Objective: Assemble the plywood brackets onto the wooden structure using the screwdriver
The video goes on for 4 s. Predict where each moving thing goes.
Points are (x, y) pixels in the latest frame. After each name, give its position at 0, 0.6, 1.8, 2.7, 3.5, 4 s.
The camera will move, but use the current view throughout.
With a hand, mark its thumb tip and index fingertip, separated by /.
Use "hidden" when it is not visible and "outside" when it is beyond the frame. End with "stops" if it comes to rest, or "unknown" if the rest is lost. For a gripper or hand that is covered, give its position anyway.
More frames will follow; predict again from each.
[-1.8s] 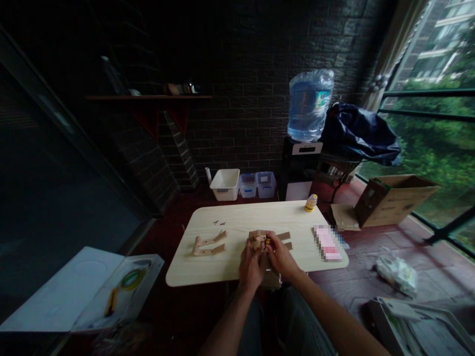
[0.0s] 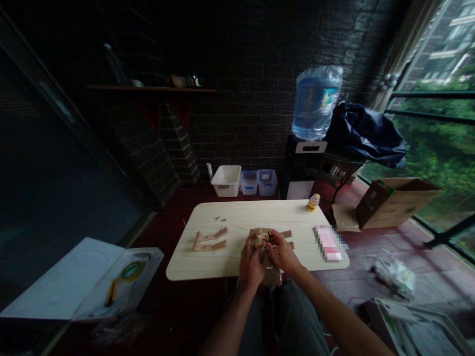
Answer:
left hand: (266, 253)/(263, 243) (265, 253)/(264, 242) (260, 246)/(256, 239) (258, 247)/(257, 240) (259, 248)/(254, 236) (259, 248)/(255, 236)

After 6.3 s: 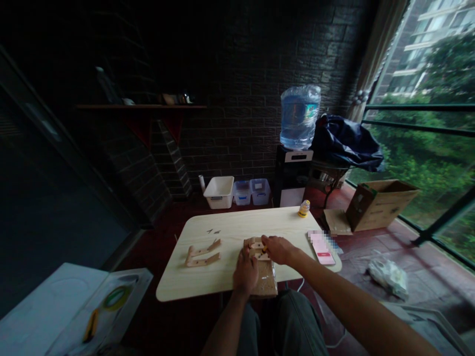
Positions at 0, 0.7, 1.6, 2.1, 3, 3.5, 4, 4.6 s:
right hand: (267, 253)/(263, 244) (265, 251)/(263, 244) (264, 251)/(266, 246) (266, 252)/(265, 247) (259, 248)/(263, 243) (259, 253)/(262, 246) (265, 252)/(262, 246) (264, 254)/(263, 243)

